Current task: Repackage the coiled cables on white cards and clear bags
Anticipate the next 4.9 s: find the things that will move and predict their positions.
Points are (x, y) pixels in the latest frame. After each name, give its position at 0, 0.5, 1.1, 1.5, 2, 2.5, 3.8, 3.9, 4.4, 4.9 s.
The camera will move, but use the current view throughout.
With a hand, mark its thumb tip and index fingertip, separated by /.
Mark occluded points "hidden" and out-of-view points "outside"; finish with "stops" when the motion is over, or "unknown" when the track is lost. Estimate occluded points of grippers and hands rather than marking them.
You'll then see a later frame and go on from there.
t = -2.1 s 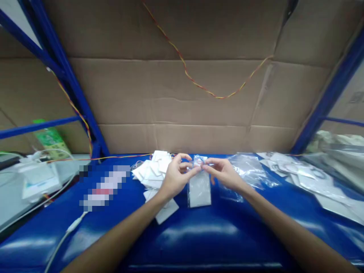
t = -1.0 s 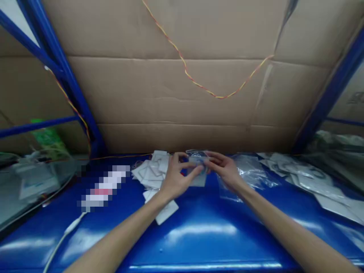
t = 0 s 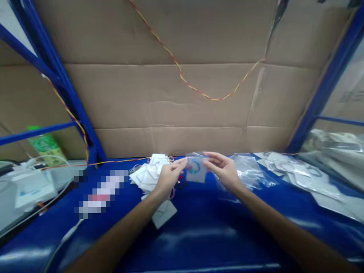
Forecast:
clear bag with white card and blue coiled cable: (196, 168) (195, 173) (194, 174) (194, 181) (199, 183) (198, 180) (195, 180) (194, 180) (196, 180) (196, 177)
left hand: (188, 160)/(192, 165) (191, 163)/(192, 165) (195, 166)/(188, 158) (194, 166)/(191, 158) (194, 164)/(188, 158) (194, 164)/(187, 153) (195, 165)/(194, 171) (194, 165)/(193, 170) (193, 164)/(191, 169) (191, 163)/(190, 165)
right hand: (204, 163)/(203, 155) (203, 164)/(203, 154) (202, 166)/(201, 153) (201, 168)/(202, 151) (201, 166)/(204, 153) (200, 167)/(198, 158) (200, 166)/(199, 165) (200, 166)/(198, 164) (201, 166)/(201, 167) (202, 165)/(202, 165)

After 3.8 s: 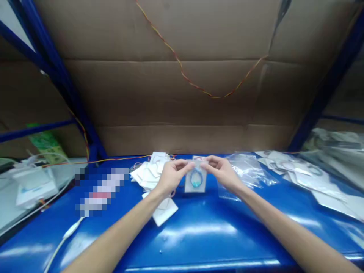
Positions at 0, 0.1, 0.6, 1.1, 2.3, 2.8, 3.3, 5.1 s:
clear plastic bag: hidden hidden hidden hidden hidden (230, 179) (233, 176) (223, 168)
left hand: (196, 163)/(195, 169) (196, 163)/(194, 168) (194, 162)/(192, 167) (192, 161)/(191, 163) (195, 178)/(189, 161) (184, 179)/(186, 180) (184, 179)/(186, 180) (168, 163)/(167, 155)
right hand: (201, 164)/(200, 163) (201, 164)/(199, 162) (202, 164)/(202, 165) (203, 163)/(203, 163) (208, 170)/(210, 158) (215, 172)/(215, 165) (220, 166)/(221, 170) (221, 153)/(228, 161)

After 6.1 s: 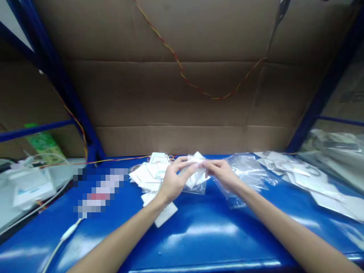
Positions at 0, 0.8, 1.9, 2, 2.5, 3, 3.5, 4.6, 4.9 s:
clear plastic bag: (197, 180) (196, 185) (184, 183) (184, 183) (184, 186) (191, 192) (189, 198) (191, 198) (191, 194)
white card: (196, 167) (197, 174) (207, 158) (207, 158) (210, 147) (198, 152) (203, 163) (201, 165) (199, 167)
left hand: (194, 165)/(198, 166) (196, 169)/(196, 173) (186, 158)/(183, 161) (187, 159)/(185, 161) (189, 162)/(189, 165) (197, 168)/(198, 171) (199, 172)/(198, 181) (203, 183)/(203, 176) (202, 177)/(201, 173)
right hand: (202, 163)/(199, 169) (202, 164)/(201, 172) (213, 155)/(217, 143) (213, 156)/(215, 145) (210, 156)/(209, 161) (202, 164)/(205, 172) (207, 160)/(207, 154) (208, 159)/(209, 152) (206, 161)/(207, 155)

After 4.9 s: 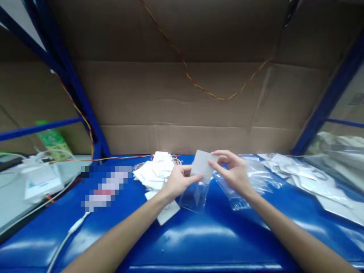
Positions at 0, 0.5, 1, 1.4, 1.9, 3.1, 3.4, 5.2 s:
clear plastic bag: (195, 194) (195, 179) (191, 184) (194, 186) (190, 186) (177, 162) (178, 165) (199, 184)
white card: (203, 167) (196, 177) (191, 184) (194, 186) (190, 186) (178, 165) (179, 167) (199, 186)
black and red coiled cable: hidden hidden hidden hidden hidden (185, 184) (187, 186) (211, 174)
left hand: (205, 177)/(205, 173) (202, 170)/(200, 166) (202, 168)/(199, 167) (201, 169)/(200, 167) (200, 168)/(199, 165) (170, 151)/(169, 150) (173, 153)/(173, 152) unknown
right hand: (210, 162)/(211, 155) (209, 166)/(205, 164) (202, 173)/(202, 171) (201, 172)/(199, 170) (201, 173)/(198, 170) (190, 198)/(184, 194) (191, 198)/(189, 195) (206, 162)/(203, 167)

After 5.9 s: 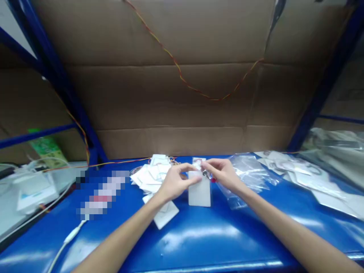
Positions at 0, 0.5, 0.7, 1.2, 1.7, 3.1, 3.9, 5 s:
black and red coiled cable: (209, 176) (206, 162) (204, 163) (201, 166) (203, 166) hidden hidden hidden
left hand: (201, 177)/(199, 172) (202, 180)/(200, 175) (202, 181)/(201, 175) (203, 180)/(202, 175) (202, 179)/(200, 174) (202, 180)/(195, 158) (202, 176)/(192, 155) (200, 177)/(196, 162)
right hand: (202, 164)/(201, 170) (212, 152)/(209, 156) (210, 155)/(208, 159) (206, 161)/(204, 165) (208, 159)/(207, 162) (198, 178)/(199, 176) (204, 169)/(205, 167) (202, 171)/(200, 169)

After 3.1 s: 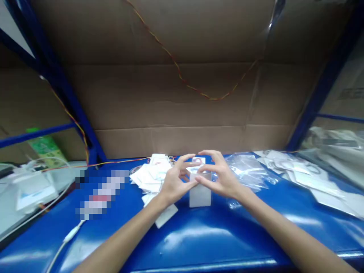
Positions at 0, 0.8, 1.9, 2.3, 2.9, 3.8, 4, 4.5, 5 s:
clear plastic bag: (200, 190) (195, 187) (196, 184) (195, 183) (199, 182) (199, 180) stops
white card: (200, 191) (195, 188) (196, 187) (195, 185) (199, 184) (199, 183) stops
left hand: (201, 179)/(195, 157) (201, 176)/(192, 154) (200, 176)/(195, 161) (198, 171)/(186, 151) (194, 167)/(192, 162) (194, 168)/(194, 163) (195, 169)/(195, 168) (191, 170)/(195, 170) (187, 164)/(190, 158)
right hand: (197, 177)/(198, 175) (203, 168)/(204, 167) (201, 170)/(199, 169) (200, 167)/(199, 158) (202, 166)/(200, 162) (206, 165)/(204, 164) (211, 156)/(203, 161) (201, 168)/(199, 163) (200, 168)/(199, 172)

